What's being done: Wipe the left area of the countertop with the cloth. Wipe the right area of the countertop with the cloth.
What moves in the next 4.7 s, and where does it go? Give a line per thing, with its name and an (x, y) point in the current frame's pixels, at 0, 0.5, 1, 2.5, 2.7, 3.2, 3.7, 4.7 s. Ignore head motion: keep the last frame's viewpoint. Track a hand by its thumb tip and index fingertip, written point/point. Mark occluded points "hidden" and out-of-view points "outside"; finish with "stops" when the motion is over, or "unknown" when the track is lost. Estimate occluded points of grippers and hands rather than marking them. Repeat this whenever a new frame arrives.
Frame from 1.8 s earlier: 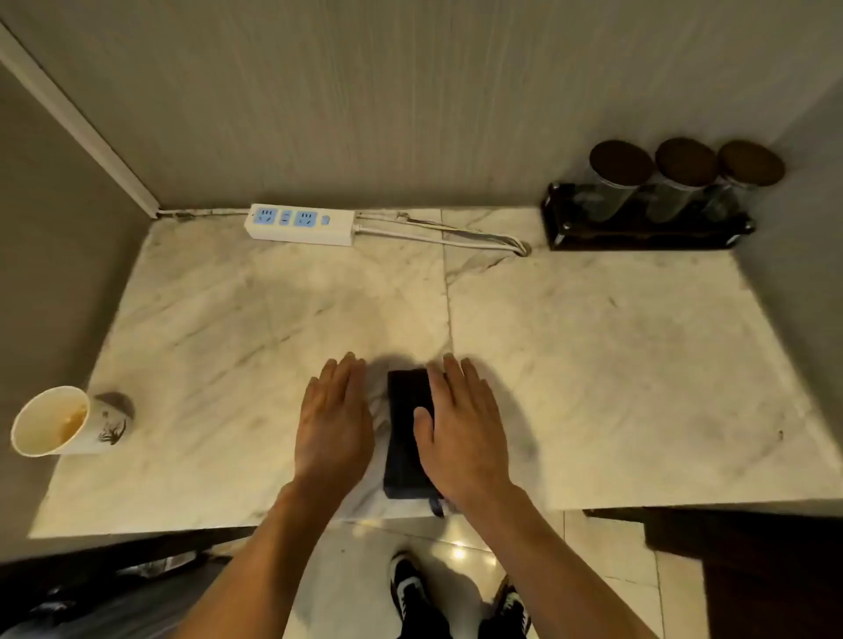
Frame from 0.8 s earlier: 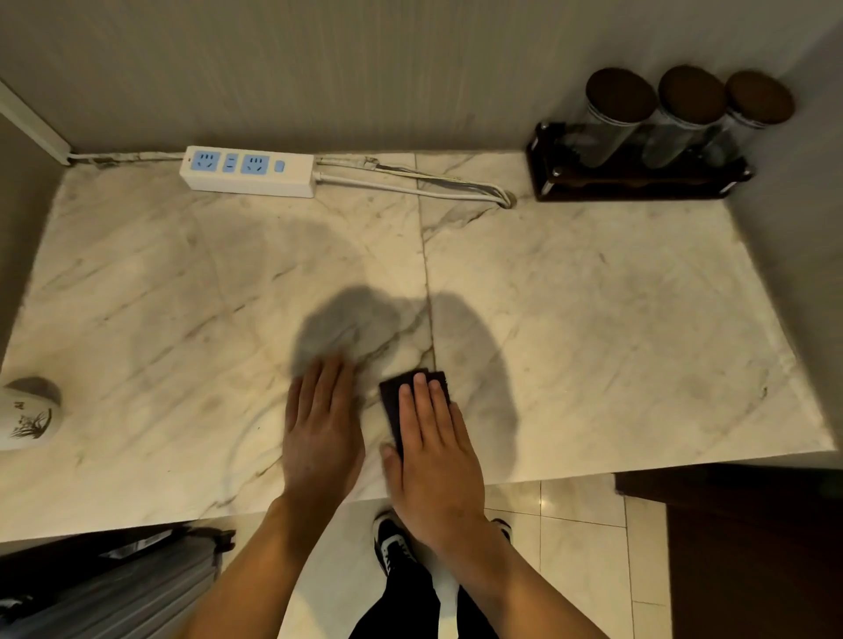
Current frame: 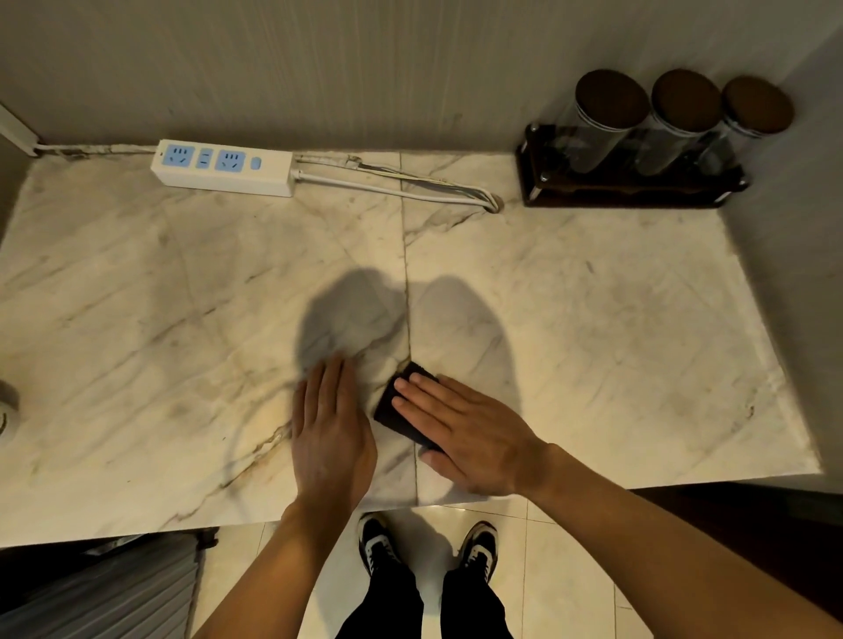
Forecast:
folded black cloth: (435, 416) (448, 347) (446, 276) (495, 333) (501, 365) (510, 424) (535, 431) (538, 353)
left hand: (346, 410)/(339, 366) (397, 385)/(377, 348) (402, 389)/(381, 350) (405, 390)/(382, 354) (406, 390)/(382, 350) (423, 379)/(405, 342) (458, 381)/(432, 344) (455, 380)/(431, 345)
right hand: (422, 445)/(400, 391) (431, 366)/(413, 317) (426, 290)/(414, 243) (467, 330)/(510, 300) (472, 361)/(516, 330) (479, 420)/(515, 379) (512, 446)/(517, 390) (521, 371)/(507, 321)

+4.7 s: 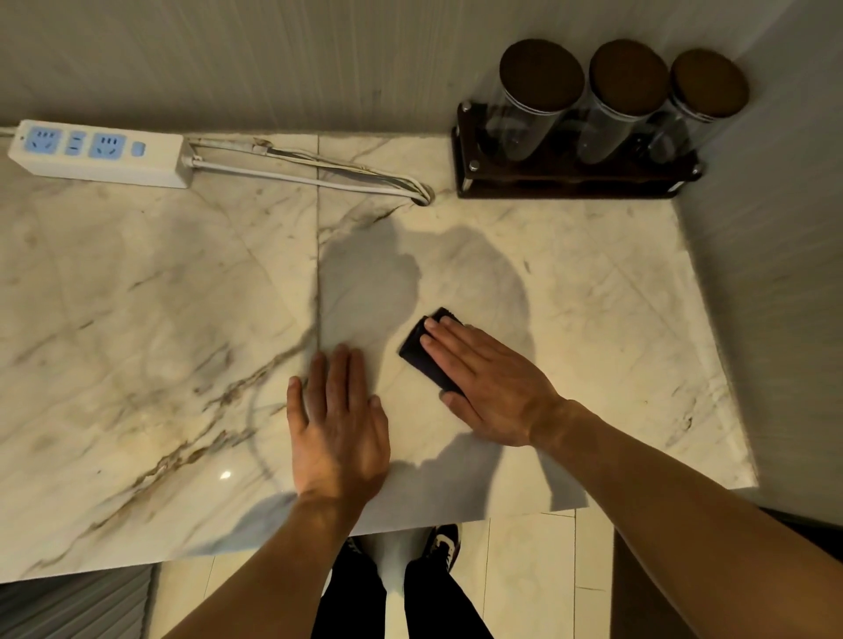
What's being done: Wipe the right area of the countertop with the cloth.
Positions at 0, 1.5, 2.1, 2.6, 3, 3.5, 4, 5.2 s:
folded black cloth: (461, 366) (488, 268) (504, 372) (518, 443) (537, 448) (553, 400) (544, 339) (552, 258)
left hand: (367, 398)/(345, 358) (367, 398)/(346, 356) (368, 400)/(345, 359) (443, 386)/(429, 343) (450, 393)/(434, 349) stops
right hand: (443, 385)/(429, 330) (464, 264)/(507, 233) (478, 365)/(525, 338) (481, 438)/(522, 399) (515, 466)/(518, 406) (537, 420)/(522, 364) (528, 350)/(518, 297) (532, 236)/(561, 203)

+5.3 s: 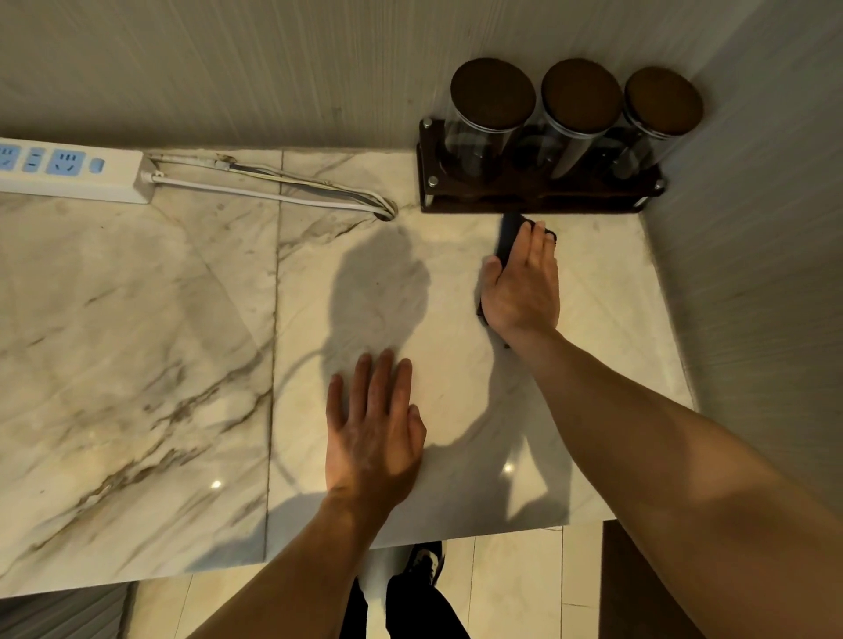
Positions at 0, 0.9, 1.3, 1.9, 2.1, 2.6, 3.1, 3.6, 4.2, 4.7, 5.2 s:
folded black cloth: (516, 274) (539, 391) (555, 461) (588, 464) (590, 435) (582, 309) (594, 267) (611, 278) (636, 375) (655, 454) (665, 509)
right hand: (496, 254)/(531, 224) (518, 377)/(565, 349) (522, 452)/(557, 409) (575, 481)/(559, 424) (576, 448)/(559, 391) (559, 316)/(559, 266) (576, 250)/(599, 214) (594, 261)/(640, 238) (625, 357)/(672, 340) (650, 442)/(701, 429) (677, 500)/(721, 494)

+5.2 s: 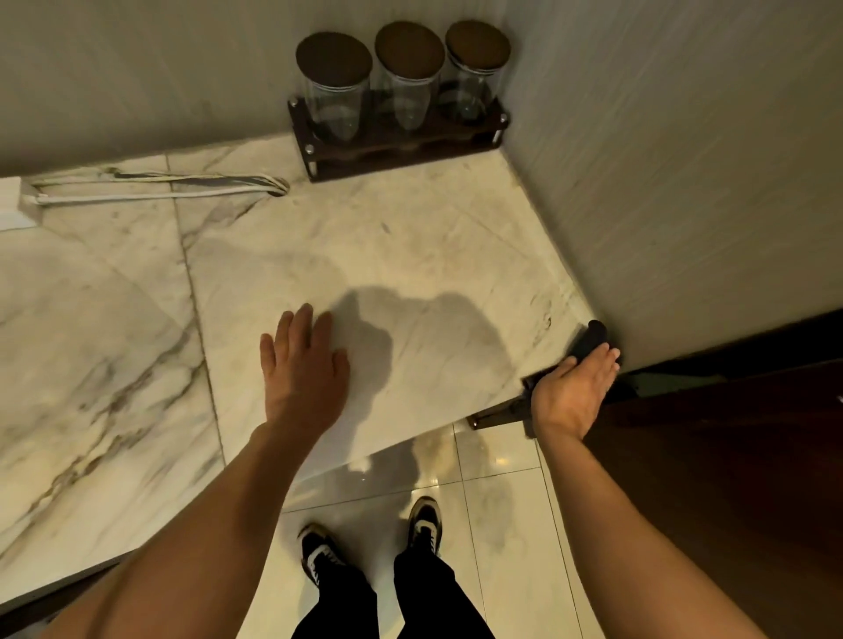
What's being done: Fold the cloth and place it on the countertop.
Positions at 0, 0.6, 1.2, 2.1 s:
folded black cloth: (572, 372) (531, 469) (396, 513) (139, 455)
left hand: (334, 352)/(320, 322) (442, 404)/(434, 381) (354, 461)/(358, 456) (99, 515)/(123, 509)
right hand: (575, 359)/(608, 345) (541, 447)/(501, 441) (439, 456)/(380, 484) (156, 404)/(139, 376)

